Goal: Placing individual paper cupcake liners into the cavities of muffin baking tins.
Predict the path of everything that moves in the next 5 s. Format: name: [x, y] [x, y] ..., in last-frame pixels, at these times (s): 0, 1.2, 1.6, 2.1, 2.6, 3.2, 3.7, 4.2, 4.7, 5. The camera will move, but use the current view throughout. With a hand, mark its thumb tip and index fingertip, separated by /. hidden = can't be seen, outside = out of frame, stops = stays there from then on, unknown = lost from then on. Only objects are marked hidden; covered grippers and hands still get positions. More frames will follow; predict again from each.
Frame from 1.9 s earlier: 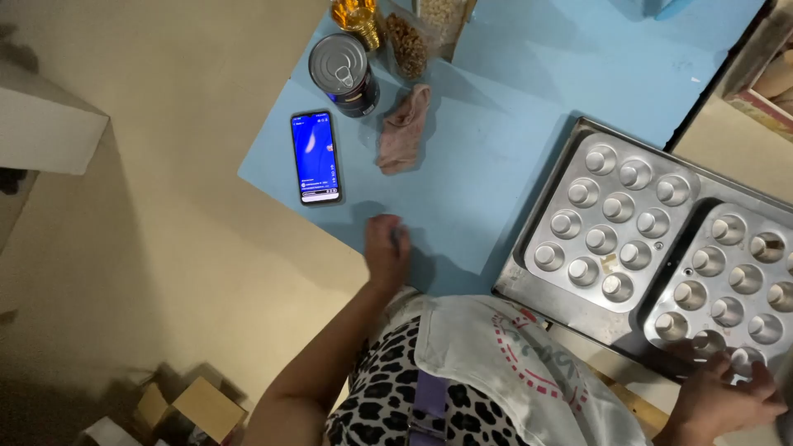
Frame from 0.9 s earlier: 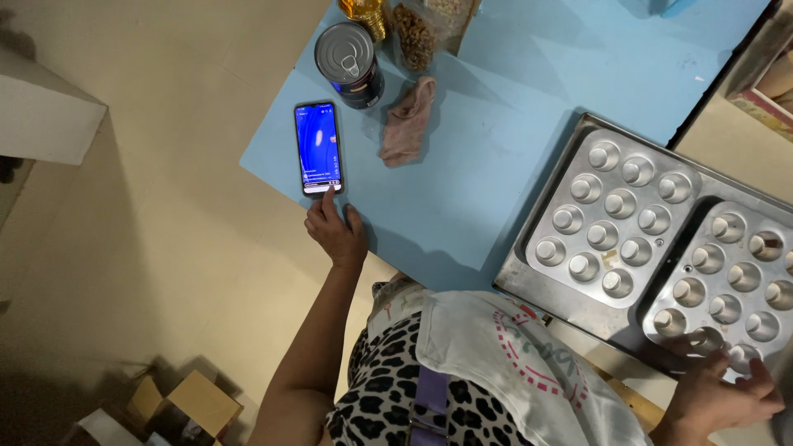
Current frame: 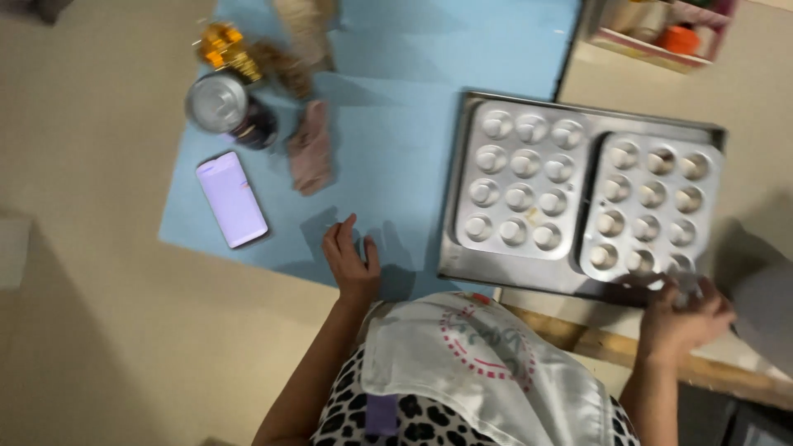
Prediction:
stack of orange cupcake liners: [679, 40] [679, 40] [679, 40] [679, 40] [679, 40] [667, 57] [640, 191] [594, 238] [596, 260] [588, 265]
left hand: [364, 238]/[352, 218] [464, 210]/[453, 212] [471, 213]/[458, 212] [595, 98]/[603, 73] [612, 40]/[609, 31] [607, 61]/[603, 44] [626, 202]/[626, 192] [601, 258]/[579, 250] [593, 290]/[590, 281] [585, 288]/[586, 282]
right hand: [675, 285]/[702, 282] [672, 278]/[698, 268] [678, 276]/[700, 269] [706, 268]/[730, 259] [716, 246]/[737, 236] [662, 76]/[676, 61] [652, 199]/[645, 183] [605, 251]/[592, 217] [606, 278]/[588, 239] [598, 282]/[582, 242]

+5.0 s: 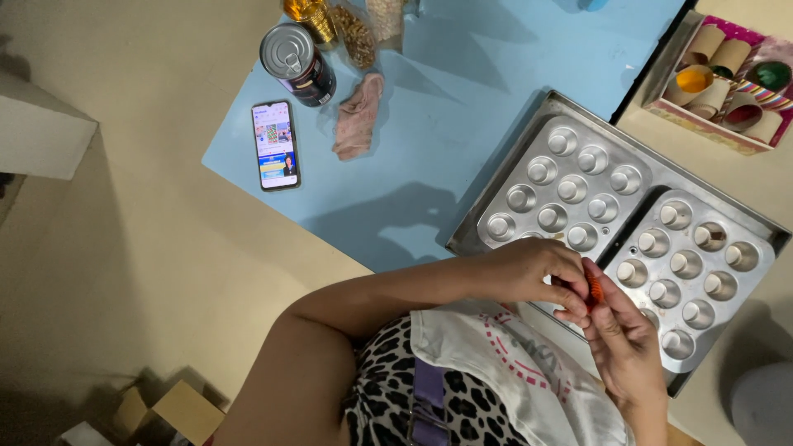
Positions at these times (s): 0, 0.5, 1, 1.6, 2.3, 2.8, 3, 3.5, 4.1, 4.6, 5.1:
stack of orange cupcake liners: [592, 290] [592, 292] [587, 281] [600, 274] [616, 258] [629, 255] [629, 256] [621, 261] [621, 265] [606, 262] [605, 261]
orange paper cupcake liner: hidden hidden [582, 269] [562, 137] [575, 135] stops
orange paper cupcake liner: hidden hidden hidden hidden hidden hidden hidden hidden [621, 257] [545, 160] [550, 168]
left hand: [581, 308]/[585, 304] [579, 308]/[587, 304] [576, 275]/[577, 261] [562, 154]/[564, 150] [575, 169]/[588, 157] [628, 276]/[629, 249] [626, 276]/[626, 262] [618, 279]/[619, 266] [606, 257]/[603, 256] [536, 175]/[539, 173] [542, 191]/[541, 180]
right hand: [598, 311]/[593, 269] [600, 310]/[591, 271] [603, 289]/[592, 260] [621, 285]/[606, 262] [635, 269]/[619, 246] [633, 266]/[622, 240] [631, 270]/[621, 242] [628, 275]/[614, 246] [627, 270]/[616, 243] [623, 267]/[608, 249] [622, 265]/[606, 248]

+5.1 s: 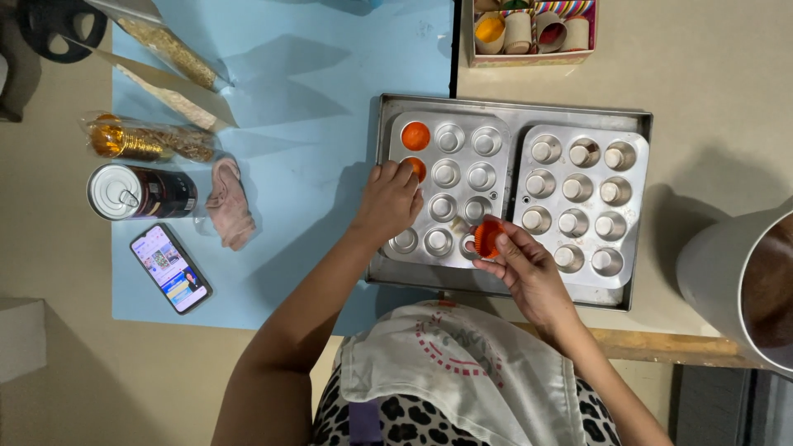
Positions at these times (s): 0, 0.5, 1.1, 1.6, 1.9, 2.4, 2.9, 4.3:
stack of orange cupcake liners: [488, 239] [486, 237] [477, 251] [476, 253] [474, 253] [477, 246] [479, 244] [461, 249]
orange paper cupcake liner: hidden hidden hidden hidden hidden [464, 246] [409, 205] [392, 215]
left hand: [420, 190]/[416, 180] [437, 203]/[436, 187] [480, 260]/[475, 249] [480, 267]/[477, 252] [473, 260]/[470, 250] [471, 258]/[463, 248] [406, 221]/[407, 214] [464, 272]/[463, 259]
right hand: [502, 237]/[489, 222] [504, 236]/[490, 221] [496, 246]/[478, 228] [493, 249]/[477, 230] [489, 248]/[474, 228] [481, 242]/[473, 226] [489, 239]/[478, 229] [474, 252]/[458, 236]

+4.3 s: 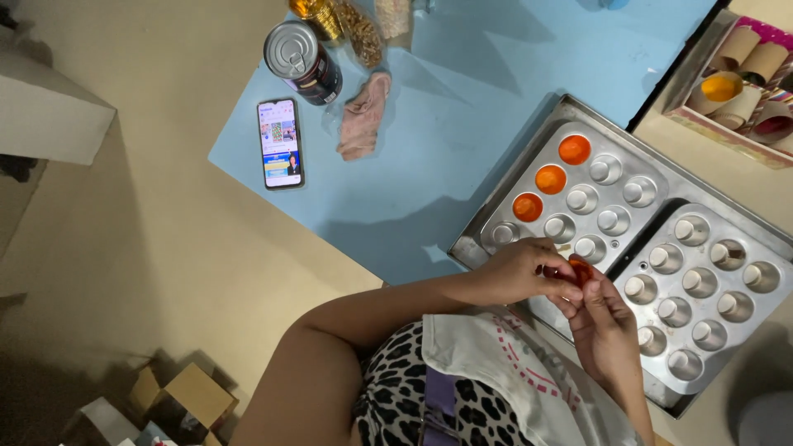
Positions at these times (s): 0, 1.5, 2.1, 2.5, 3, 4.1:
stack of orange cupcake liners: [579, 273] [572, 282] [572, 280] [570, 279] [562, 285] [513, 299]
left hand: [578, 295]/[573, 283] [570, 279]/[563, 279] [581, 282]/[565, 283] [574, 276]/[570, 275] [571, 280]/[558, 287] [513, 293]/[511, 291]
right hand: [592, 283]/[575, 260] [585, 285]/[573, 263] [589, 284]/[578, 262] [592, 282]/[578, 255] [581, 284]/[569, 258] [535, 297]/[519, 285]

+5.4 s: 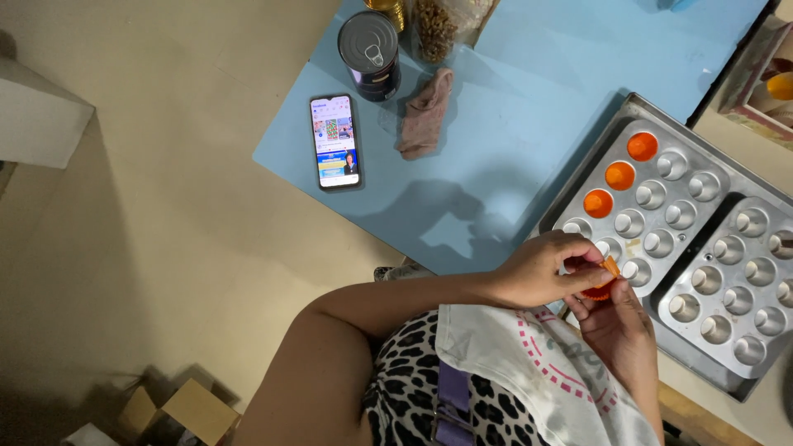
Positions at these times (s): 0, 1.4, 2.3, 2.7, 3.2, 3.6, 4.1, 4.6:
stack of orange cupcake liners: [597, 286] [591, 280] [591, 279] [592, 279] [590, 279] [589, 280] [590, 281] [649, 293]
orange paper cupcake liner: [610, 268] [603, 262] [603, 262] [604, 261] [603, 261] [601, 261] [594, 271] [569, 216]
left hand: [609, 277]/[599, 280] [601, 271]/[590, 271] [602, 272]/[589, 271] [602, 273]/[593, 269] [600, 271]/[589, 269] [599, 270]/[588, 270] [600, 262]/[591, 269] [574, 229]/[578, 217]
right hand: [618, 284]/[598, 263] [610, 276]/[589, 258] [608, 276]/[589, 259] [608, 276]/[593, 258] [607, 276]/[590, 258] [606, 275]/[589, 257] [608, 275]/[585, 255] [680, 302]/[655, 279]

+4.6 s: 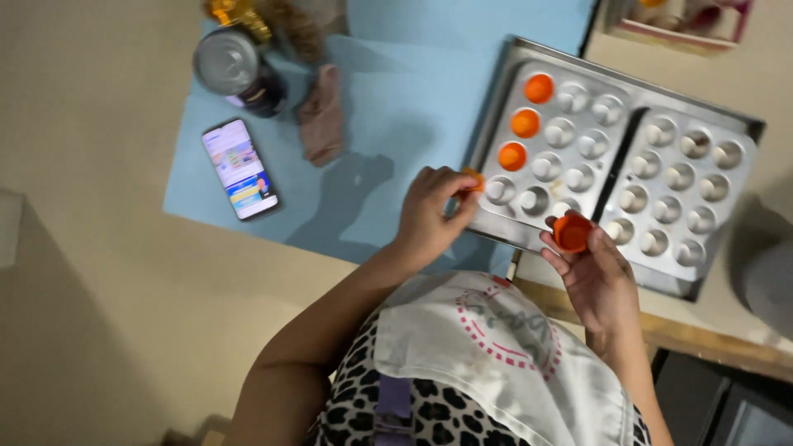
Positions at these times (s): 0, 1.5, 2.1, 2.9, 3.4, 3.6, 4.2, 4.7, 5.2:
stack of orange cupcake liners: [571, 233] [614, 213] [624, 207] [635, 189] [619, 194] [619, 195] [632, 185] [649, 175] [639, 177]
orange paper cupcake liner: [472, 182] [510, 187] stops
orange paper cupcake liner: hidden hidden hidden [649, 185] [598, 86] [584, 93] [609, 84] stops
left hand: [480, 194]/[478, 182] [638, 219]/[638, 212] [758, 313]/[738, 295] [632, 209]/[621, 197] [584, 106]/[581, 105] [571, 113]/[564, 110] [606, 135]/[612, 114] [655, 191]/[655, 168] [636, 196]/[621, 182]
right hand: [599, 234]/[574, 217] [621, 215]/[596, 201] [654, 207]/[623, 192] [647, 197]/[632, 178] [639, 197]/[616, 184] [639, 197]/[615, 185] [652, 187]/[629, 176] [648, 179]/[635, 167] [650, 180]/[636, 166]

